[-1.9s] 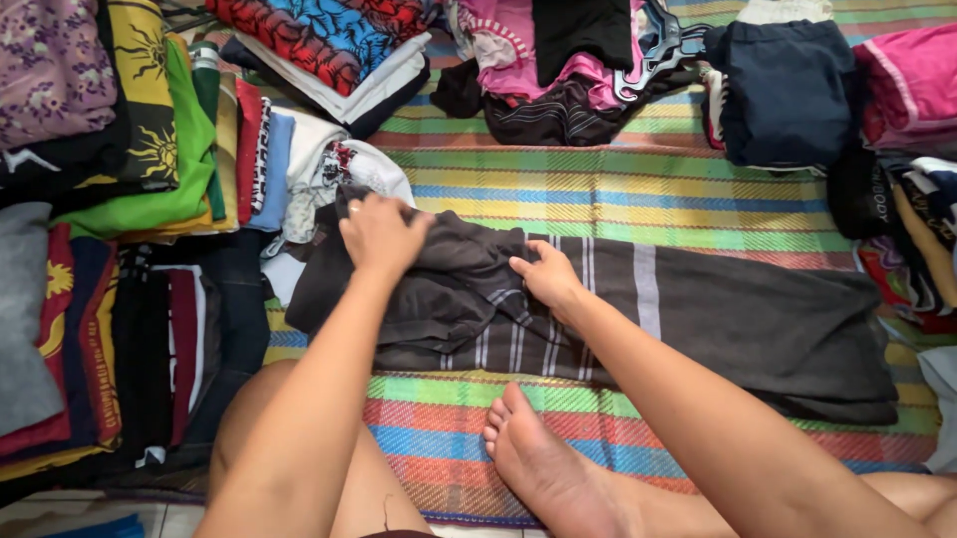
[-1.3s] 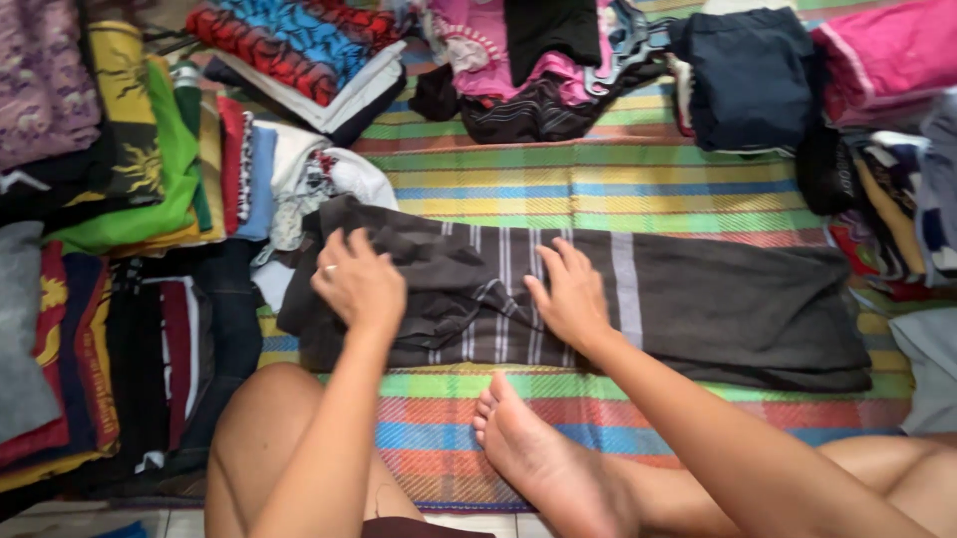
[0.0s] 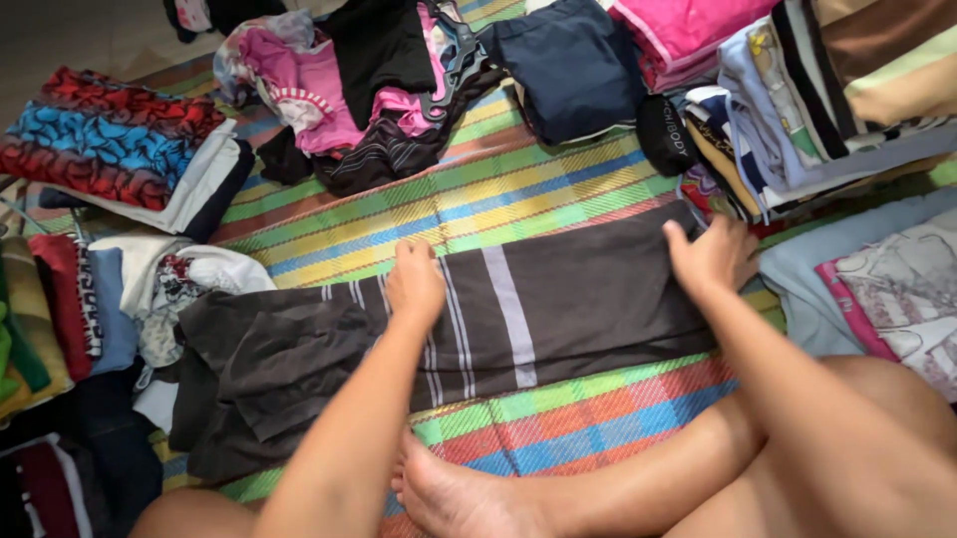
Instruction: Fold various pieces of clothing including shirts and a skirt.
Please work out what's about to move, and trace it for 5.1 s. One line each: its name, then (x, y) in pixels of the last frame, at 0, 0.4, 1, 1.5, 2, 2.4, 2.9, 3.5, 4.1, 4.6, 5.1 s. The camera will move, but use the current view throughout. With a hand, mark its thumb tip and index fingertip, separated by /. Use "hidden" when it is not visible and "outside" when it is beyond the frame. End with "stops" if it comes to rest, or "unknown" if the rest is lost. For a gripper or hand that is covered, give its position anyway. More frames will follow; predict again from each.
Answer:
dark gray striped polo shirt: (456, 326) (445, 339) (407, 353) (354, 356) (387, 344) (454, 345) (428, 363) (444, 348) (371, 266) (445, 348) (443, 328)
left hand: (437, 262)/(431, 255) (579, 378)/(553, 321) (483, 309)/(484, 297) (417, 338)/(399, 304) (472, 333)/(447, 316) (569, 307)/(542, 297) (346, 333)/(380, 323) (378, 358)/(348, 327) (245, 274)/(310, 241) (388, 374)/(362, 354) (422, 300)/(425, 304)
right hand: (670, 226)/(709, 222) (672, 285)/(738, 283) (597, 268)/(607, 230) (493, 328)/(521, 290) (539, 310)/(545, 304) (587, 288)/(590, 272) (387, 376)/(384, 341) (505, 331)/(531, 311) (417, 378)/(350, 353) (516, 418)/(503, 399) (511, 334)/(532, 308)

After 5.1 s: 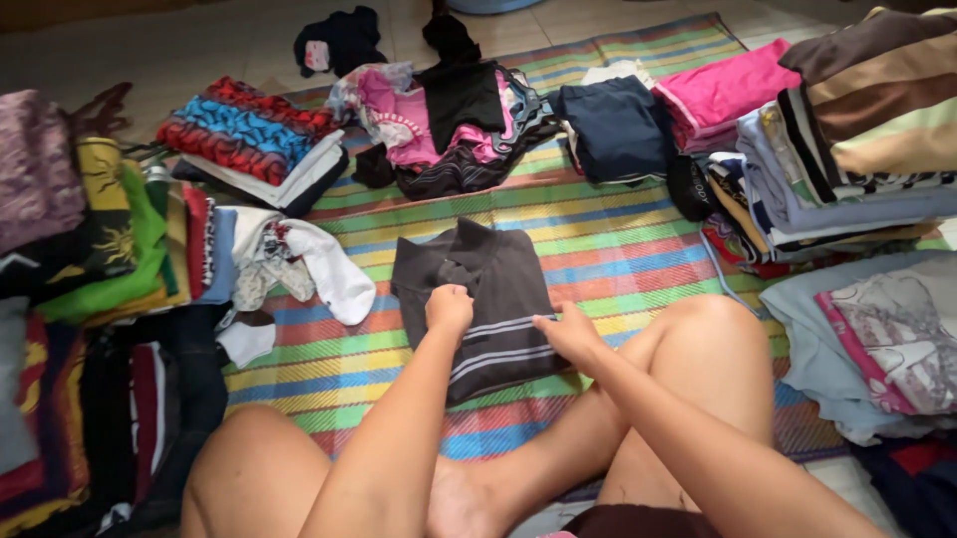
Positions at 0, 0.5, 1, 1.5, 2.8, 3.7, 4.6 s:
dark gray striped polo shirt: (478, 311) (480, 314) (483, 313) (484, 306) (487, 303) (477, 299) (261, 85)
left hand: (463, 287)/(464, 293) (467, 278)/(467, 262) (431, 277)/(437, 274) (431, 249)/(433, 248) (414, 257)/(405, 250) (443, 295)/(447, 298) (225, 76)/(217, 67)
right hand: (537, 317)/(555, 303) (544, 335)/(552, 323) (456, 321)/(459, 309) (469, 308)/(476, 310) (441, 370)/(437, 336) (516, 299)/(511, 310) (314, 62)/(313, 43)

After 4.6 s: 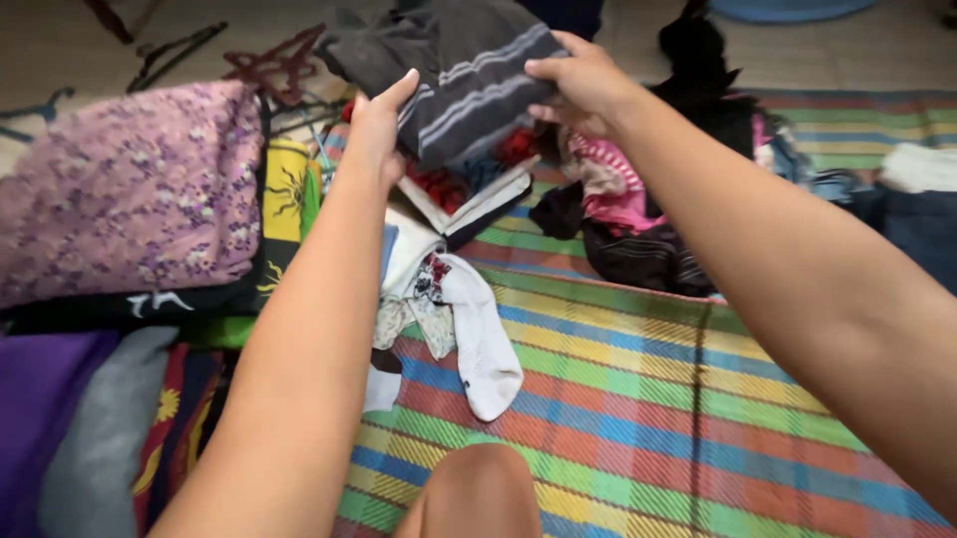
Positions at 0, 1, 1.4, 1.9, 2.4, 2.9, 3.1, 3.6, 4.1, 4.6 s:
dark gray striped polo shirt: (446, 78) (406, 116) stops
small black garment: (703, 120) (703, 120) (703, 120) (654, 186) (666, 190) (713, 192) (737, 222) (773, 345) (528, 487) (484, 455)
gray plastic hanger: hidden (749, 162) (758, 162) (741, 227) (766, 232) (869, 207) (913, 258) (908, 394) (952, 463) hidden
pink shirt with striped trim: (610, 187) (610, 187) (610, 187) (590, 155) (596, 164) (650, 250) stops
pile of unfolded clothes on hangers: (658, 232) (644, 211) (640, 212) (654, 286) (669, 301) (673, 354) stops
left hand: (414, 76)/(405, 56) (589, 208)/(583, 183) (586, 218)/(574, 193) (583, 232)/(562, 207) (630, 258)/(615, 223) (663, 268)/(628, 223) (741, 334)/(724, 263) (757, 365)/(728, 341) (458, 398)/(459, 384) (382, 388)/(380, 351)
right hand: (526, 70)/(530, 39) (713, 206)/(734, 215) (706, 192)/(684, 200) (706, 283)/(695, 285) (724, 276)/(749, 284) (816, 309)/(811, 295) (884, 374)/(875, 357) (909, 460)/(910, 440) (926, 488)/(906, 468) (502, 307)/(512, 254)

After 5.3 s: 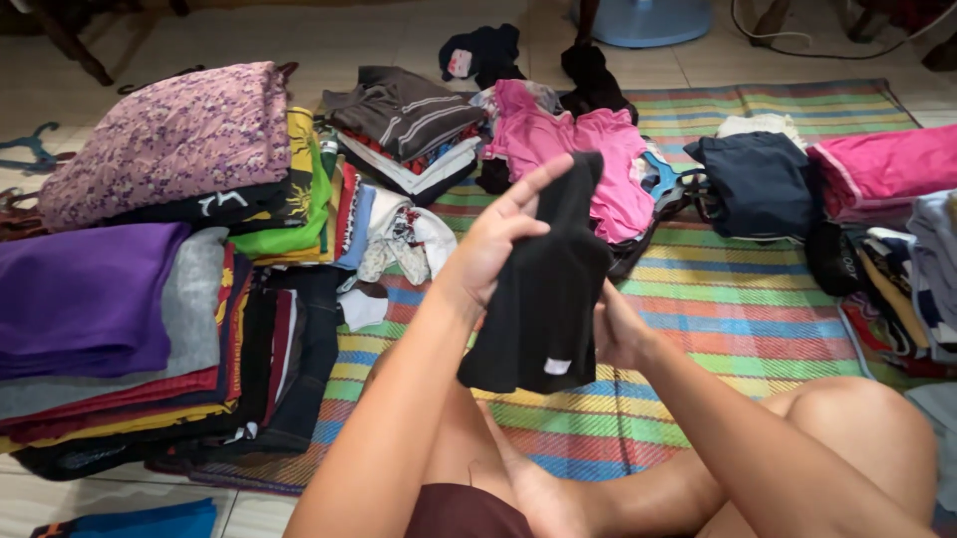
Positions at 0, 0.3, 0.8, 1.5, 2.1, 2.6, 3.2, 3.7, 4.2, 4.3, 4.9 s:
small black garment: (541, 291) (555, 288) (558, 344) (579, 342) (574, 359) (569, 324) (570, 324) (572, 353) (535, 345) (532, 339) (536, 323)
left hand: (540, 234)/(567, 162) (479, 241)/(499, 174) (523, 332)/(521, 309) (540, 452)/(543, 376) (498, 368)/(507, 357) (515, 328)/(494, 327) (496, 315)/(486, 315) (505, 357)/(479, 341) (494, 327)/(493, 343) (482, 318)/(488, 341) (523, 333)/(523, 320)
right hand: (593, 267)/(549, 305) (647, 280)/(618, 277) (643, 387)/(636, 379) (673, 351)/(661, 342) (690, 382)/(677, 395) (636, 334)/(646, 346) (641, 341)/(647, 336) (644, 360)/(658, 372) (546, 319)/(552, 291) (518, 343)/(519, 317) (552, 343)/(559, 332)

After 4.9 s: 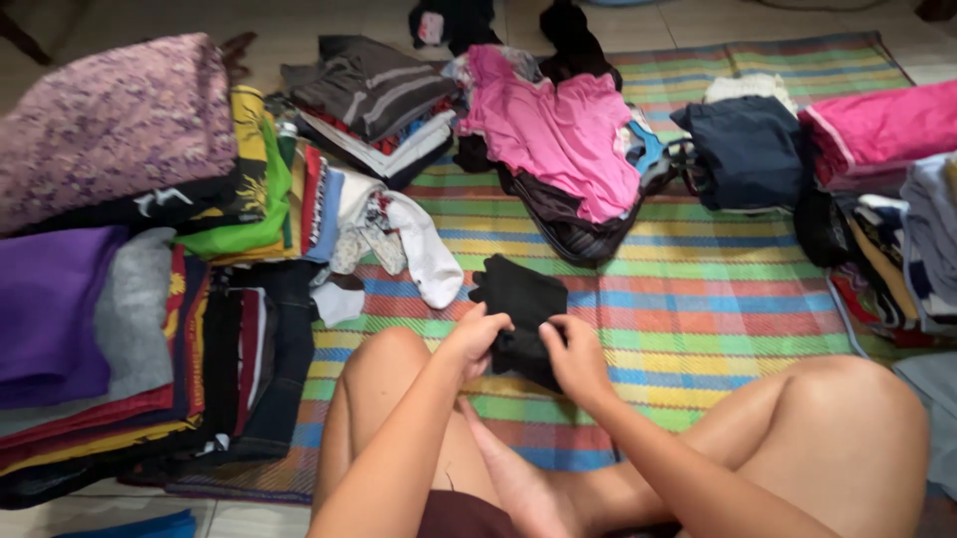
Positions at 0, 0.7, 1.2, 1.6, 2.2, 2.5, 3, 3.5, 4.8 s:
small black garment: (523, 311) (471, 164) (362, 60) stops
pink shirt with striped trim: (553, 131) (553, 131) (553, 131) (553, 131) (539, 136) (561, 158) (645, 268) (589, 264) (592, 257)
blue plastic hanger: (648, 146) (648, 146) (648, 146) (653, 149) (613, 124) (622, 126) (698, 210) (574, 204) (569, 164)
left hand: (509, 322)/(509, 308) (459, 186)/(449, 165) (370, 103)/(348, 82) (420, 136)/(402, 115) (518, 179)/(508, 159) (526, 151)/(505, 119) (591, 217)/(587, 222) (518, 166)/(516, 190) (482, 172)/(490, 169)
right hand: (540, 331)/(547, 319) (504, 157)/(510, 156) (454, 89)/(451, 60) (625, 157)/(650, 145) (584, 165)/(605, 155) (623, 196)/(626, 173) (774, 261)/(764, 255) (652, 242)/(649, 220) (714, 236)/(715, 231)

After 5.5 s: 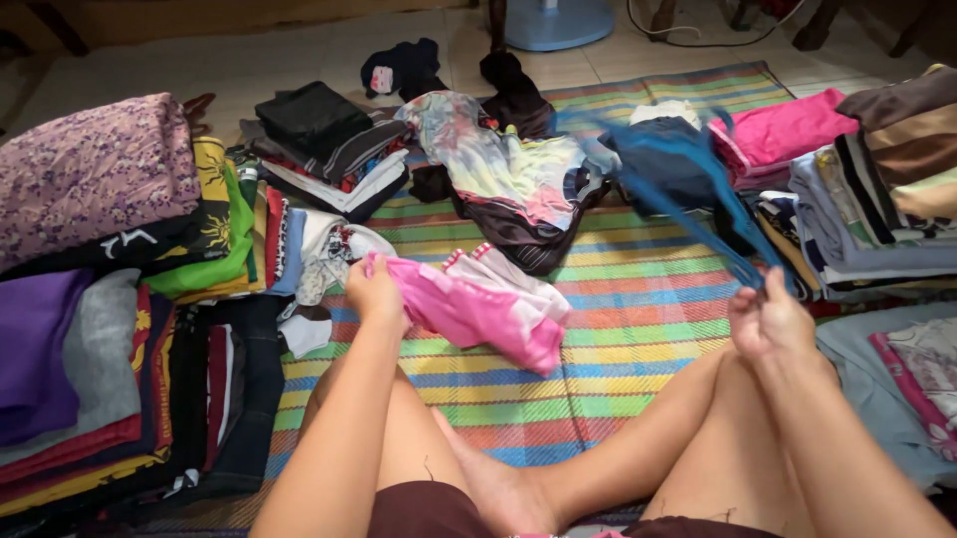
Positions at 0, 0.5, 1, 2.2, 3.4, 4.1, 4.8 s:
pink shirt with striped trim: (471, 306) (492, 311) (469, 309) (463, 309) (544, 314) (575, 274) (524, 292)
blue plastic hanger: (680, 179) (468, 54) hidden hidden hidden hidden hidden
left hand: (384, 255)/(379, 255) (409, 259)/(412, 262) (381, 240)/(389, 238) (585, 282)/(557, 255) (706, 308)/(703, 296) (632, 313)/(623, 288) (512, 284)/(513, 258)
right hand: (780, 267)/(760, 269) (530, 135)/(521, 108) (528, 362)/(514, 322) (594, 237)/(568, 244) (557, 266)/(552, 262) (613, 304)/(602, 288) (619, 275)/(582, 268)

